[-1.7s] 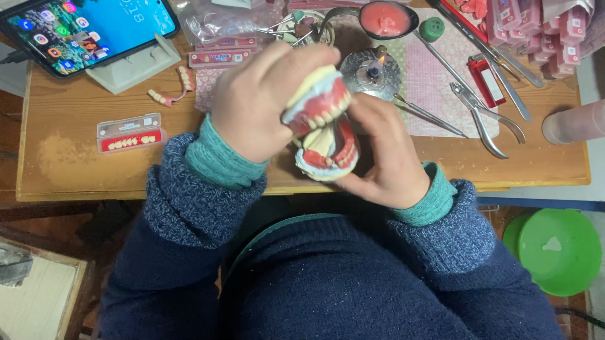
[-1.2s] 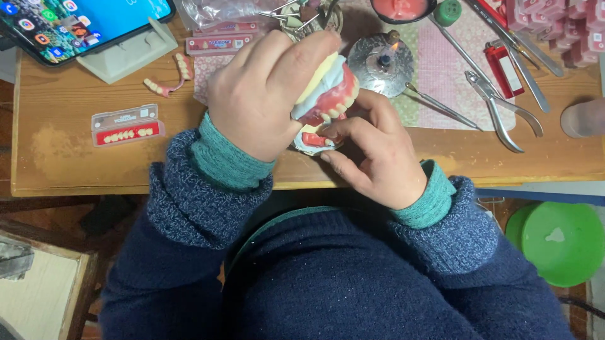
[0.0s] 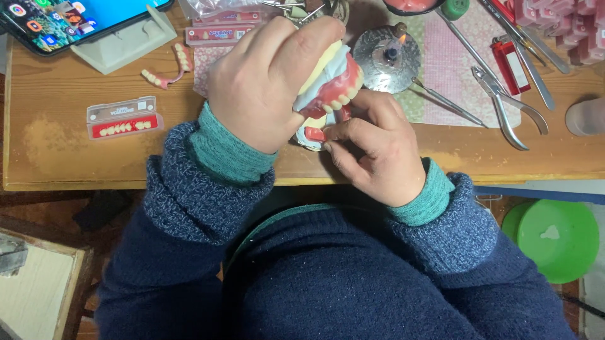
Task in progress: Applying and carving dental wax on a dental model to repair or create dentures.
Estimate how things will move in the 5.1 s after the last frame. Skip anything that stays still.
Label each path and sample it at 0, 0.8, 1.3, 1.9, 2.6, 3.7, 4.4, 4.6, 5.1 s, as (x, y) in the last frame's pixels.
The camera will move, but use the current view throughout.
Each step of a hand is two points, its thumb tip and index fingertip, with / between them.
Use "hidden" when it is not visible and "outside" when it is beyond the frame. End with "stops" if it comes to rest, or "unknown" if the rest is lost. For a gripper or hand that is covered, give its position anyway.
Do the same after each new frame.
hinged dental model with wax dentures: (324, 96) (325, 96) (325, 97) (324, 97) (324, 98) (328, 127) (349, 156) (351, 157) (357, 154)
left hand: (313, 79)/(331, 29) (316, 80)/(331, 31) (318, 83)/(331, 33) (316, 81)/(328, 30) (316, 82)/(328, 31) (339, 110)/(334, 43) (348, 122)/(370, 95) (352, 125)/(365, 99) (311, 140)/(358, 82)
right hand: (331, 149)/(329, 132) (331, 148)/(334, 136) (330, 147)/(335, 135) (330, 150)/(334, 128) (329, 148)/(337, 135) (323, 184)/(411, 83) (342, 218)/(376, 81) (343, 215)/(369, 92) (347, 217)/(373, 97)

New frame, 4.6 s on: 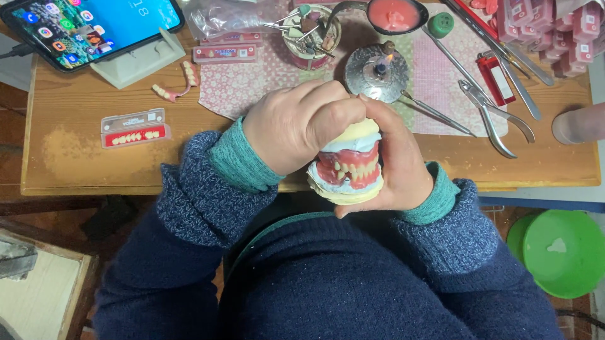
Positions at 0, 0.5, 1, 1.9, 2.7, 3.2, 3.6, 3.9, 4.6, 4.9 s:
left hand: (347, 132)/(358, 108) (308, 147)/(350, 92) (330, 164)/(342, 106) (333, 170)/(346, 114) (332, 171)/(345, 115) (330, 170)/(344, 114) (331, 170)/(342, 116) stops
right hand: (341, 220)/(363, 102) (345, 221)/(367, 107) (337, 216)/(362, 109) (335, 217)/(359, 115) (332, 213)/(355, 115) (330, 213)/(354, 116) stops

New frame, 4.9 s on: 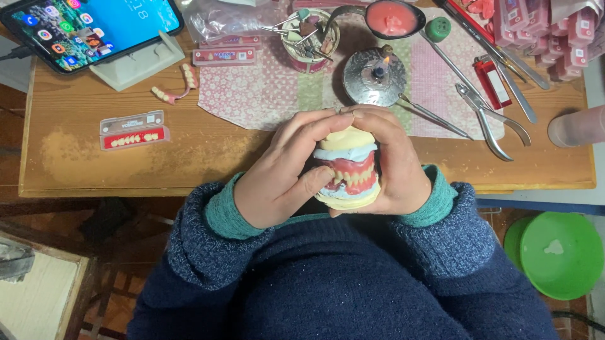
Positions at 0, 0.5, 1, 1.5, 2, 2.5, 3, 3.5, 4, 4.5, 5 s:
hinged dental model with wax dentures: (347, 167) (348, 165) (357, 160) (327, 110) (322, 109) (320, 107) (321, 108) (319, 106) stops
left hand: (330, 172)/(344, 120) (314, 163)/(339, 120) (334, 144)/(385, 77) (292, 104)/(310, 43) (305, 106)/(307, 54) (301, 106)/(307, 53) (306, 103)/(306, 54) (300, 105)/(305, 54) (298, 109)/(303, 53) stops
right hand: (329, 213)/(354, 118) (337, 218)/(361, 112) (351, 220)/(371, 104) (337, 158)/(349, 101) (328, 159)/(334, 140) (331, 157)/(333, 144) (329, 158)/(333, 146) (331, 159)/(333, 144) (326, 158)/(333, 137) (327, 156)/(332, 145) (325, 156)/(331, 144)

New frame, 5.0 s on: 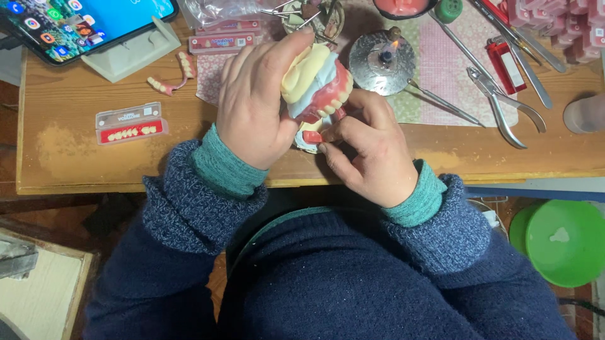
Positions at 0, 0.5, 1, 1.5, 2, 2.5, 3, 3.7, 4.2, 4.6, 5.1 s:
hinged dental model with wax dentures: (316, 96) (310, 113) (341, 157) (342, 157) (345, 143) (347, 151) (319, 109) (322, 100) (318, 98) stops
left hand: (297, 100)/(297, 41) (317, 108)/(290, 29) (334, 135)/(351, 100) (335, 134)/(349, 96) (306, 113)/(336, 78) (322, 131)/(347, 79) (285, 104)/(283, 69) (291, 99)/(285, 77) (288, 99)/(282, 73) stops
right hand: (325, 149)/(330, 136) (326, 168)/(356, 86) (324, 213)/(377, 78) (328, 212)/(366, 87) (324, 190)/(353, 103) (334, 202)/(364, 105) (330, 157)/(351, 82) (323, 147)/(326, 120) (326, 147)/(331, 131) stops

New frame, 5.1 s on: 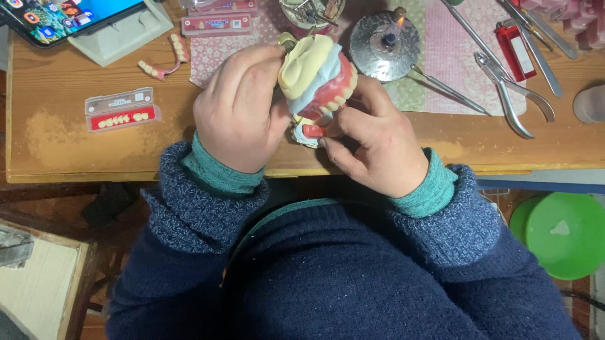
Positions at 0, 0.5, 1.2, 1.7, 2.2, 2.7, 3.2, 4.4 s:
hinged dental model with wax dentures: (317, 90) (316, 91) (318, 94) (318, 93) (317, 93) (315, 94) (325, 128) (346, 147)
left hand: (287, 93)/(279, 62) (286, 95)/(277, 67) (287, 95)/(281, 66) (287, 95)/(278, 66) (286, 95)/(280, 67) (290, 92)/(276, 65) (289, 101)/(293, 73) (292, 120)/(331, 82)
right hand: (328, 144)/(330, 128) (325, 146)/(340, 132) (330, 147)/(325, 118) (332, 148)/(332, 129) (330, 147)/(331, 126) (329, 158)/(333, 89) (314, 184)/(414, 48) (327, 196)/(366, 95)

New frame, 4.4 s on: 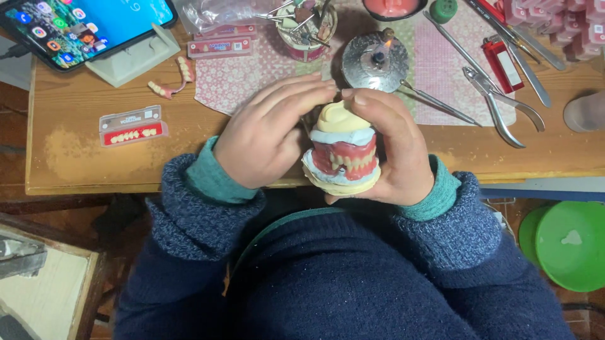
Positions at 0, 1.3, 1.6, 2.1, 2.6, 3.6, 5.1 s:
hinged dental model with wax dentures: (342, 151) (348, 138) (354, 123) (346, 113) (340, 112) (342, 117) (342, 117)
metal wax spatula: (441, 104) (441, 104) (446, 104) (471, 79) (460, 73) (454, 71) (475, 41)
left hand: (291, 127)/(327, 90) (333, 166)/(322, 88) (339, 160)/(325, 73) (338, 152)/(314, 67) (331, 150)/(306, 66) (326, 151)/(311, 74) (321, 155)/(311, 74)
right hand: (326, 199)/(359, 102) (435, 125)/(457, 105) (451, 117)/(453, 116) (454, 80)/(446, 64) (489, 66)/(450, 61) (480, 65)/(445, 60) (490, 39)/(469, 34)

